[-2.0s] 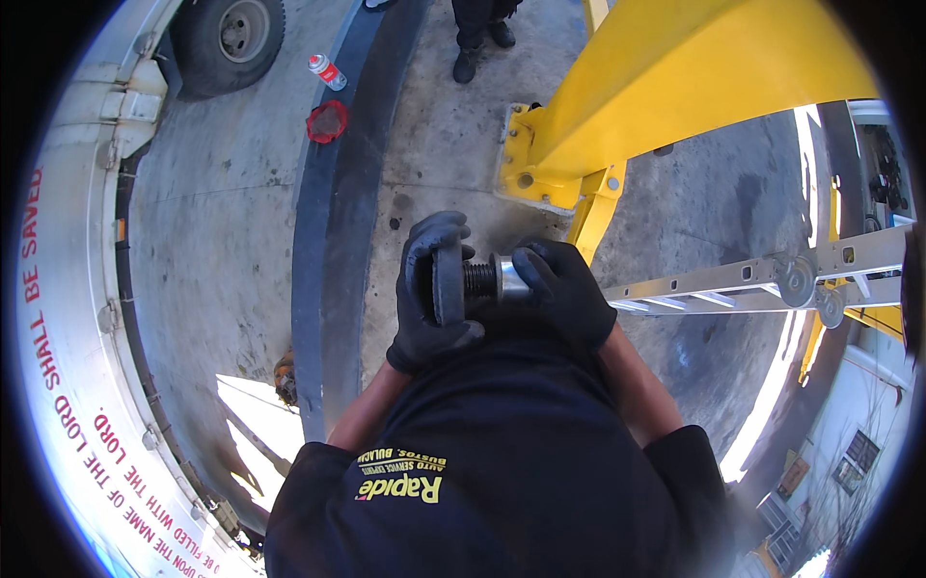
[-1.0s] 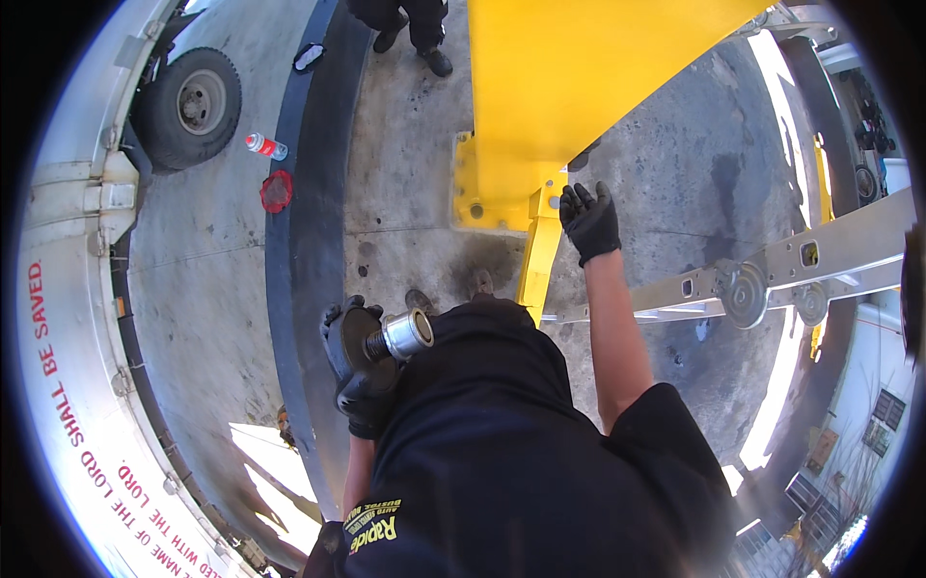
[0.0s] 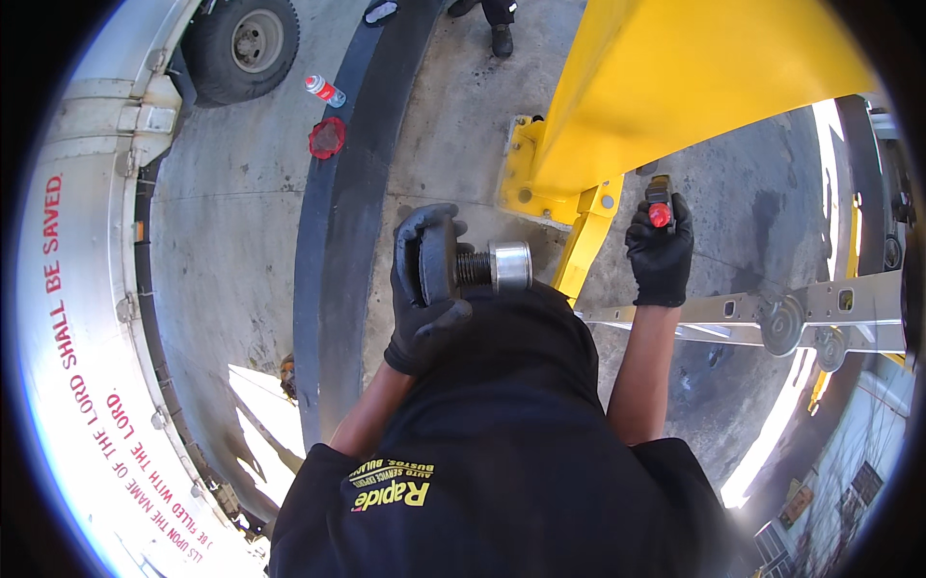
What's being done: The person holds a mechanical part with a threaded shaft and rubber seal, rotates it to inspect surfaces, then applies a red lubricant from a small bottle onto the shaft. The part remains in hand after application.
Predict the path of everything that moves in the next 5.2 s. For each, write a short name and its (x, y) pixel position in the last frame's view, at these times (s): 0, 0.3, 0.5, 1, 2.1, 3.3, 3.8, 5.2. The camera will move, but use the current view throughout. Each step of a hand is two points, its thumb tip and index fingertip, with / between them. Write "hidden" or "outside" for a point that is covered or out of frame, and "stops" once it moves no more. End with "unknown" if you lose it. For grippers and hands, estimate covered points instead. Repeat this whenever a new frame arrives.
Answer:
round rubber lift pad with threaded shaft and silver sleeve: (470, 267) (427, 280) (398, 287) (350, 303) (352, 315) (353, 326) (354, 313) (368, 273)
black lubricant bottle with red nozzle: (660, 207) (570, 196) (522, 197) (427, 223) (377, 244) (379, 248) (362, 252) (361, 280)
left hand: (474, 306)/(437, 211) (430, 319)/(405, 223) (399, 321)/(373, 234) (357, 351)/(328, 249) (352, 365)/(333, 260) (396, 324)/(390, 279) (421, 321)/(414, 270) (412, 291)/(405, 226)
right hand: (677, 199)/(656, 190) (582, 203)/(581, 174) (540, 191)/(538, 162) (412, 228)/(454, 153) (366, 257)/(390, 152) (382, 243)/(397, 184) (360, 258)/(370, 191) (373, 302)/(366, 243)

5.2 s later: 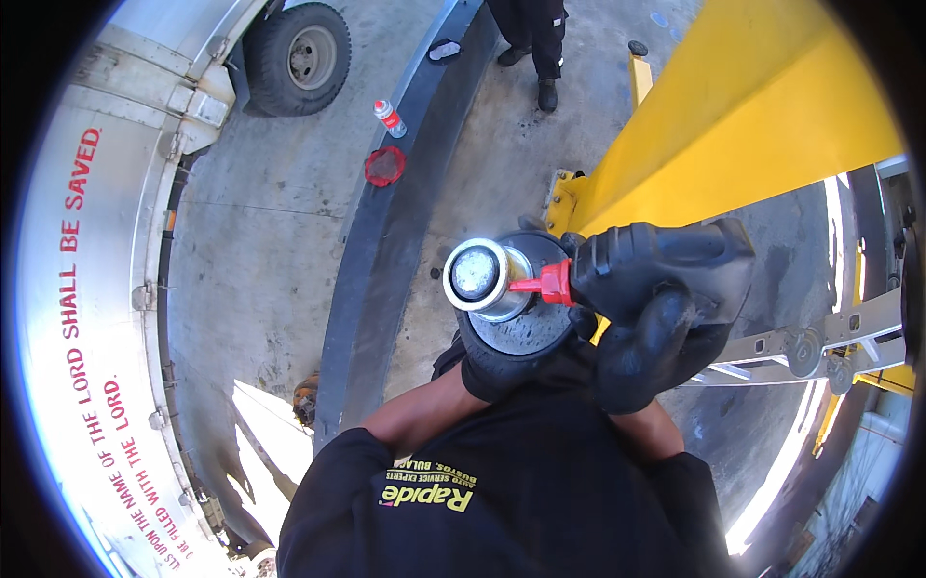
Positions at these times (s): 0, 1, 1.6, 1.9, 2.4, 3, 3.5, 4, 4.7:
round rubber lift pad with threaded shaft and silver sleeve: (506, 292) (515, 273) (504, 279) (505, 283) (519, 291) (503, 285) (531, 283) (570, 304) (589, 304)
black lubricant bottle with red nozzle: (658, 272) (654, 290) (646, 311) (644, 307) (660, 303) (677, 272) (704, 233) (706, 202) (713, 211)
left hand: (559, 310)/(542, 253) (434, 264)/(533, 244) (432, 267)/(496, 241) (452, 282)/(500, 255) (519, 335)/(506, 309) (450, 272)/(514, 247) (499, 273)/(540, 243) (541, 297)/(565, 260) (553, 285)/(595, 262)
right hand: (677, 286)/(663, 246) (619, 317)/(614, 275) (618, 333)/(619, 286) (635, 321)/(649, 274) (634, 315)/(662, 270) (698, 268)/(680, 250) (701, 228)/(703, 221) (713, 206)/(706, 196) (705, 213)/(719, 197)

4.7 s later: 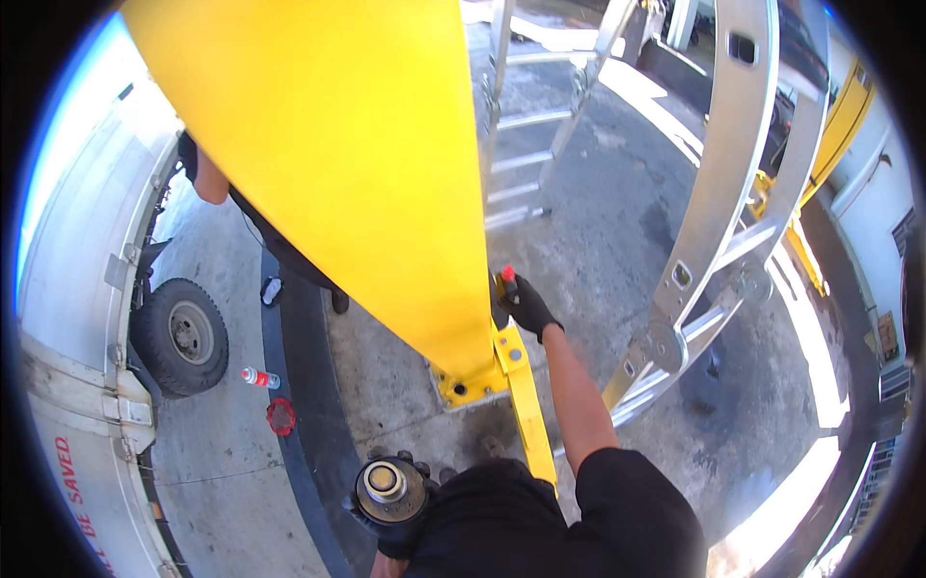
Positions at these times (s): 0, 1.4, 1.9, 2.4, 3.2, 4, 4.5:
round rubber lift pad with threaded shaft and silver sleeve: (388, 488) (369, 480) (359, 494) (353, 509) (322, 518) (380, 539) (500, 534)
left hand: (345, 495)/(376, 456) (334, 473)/(375, 446) (326, 487)/(359, 459) (318, 499)/(345, 475) (296, 520)/(325, 495) (361, 564)/(365, 534) (505, 564)/(496, 540)

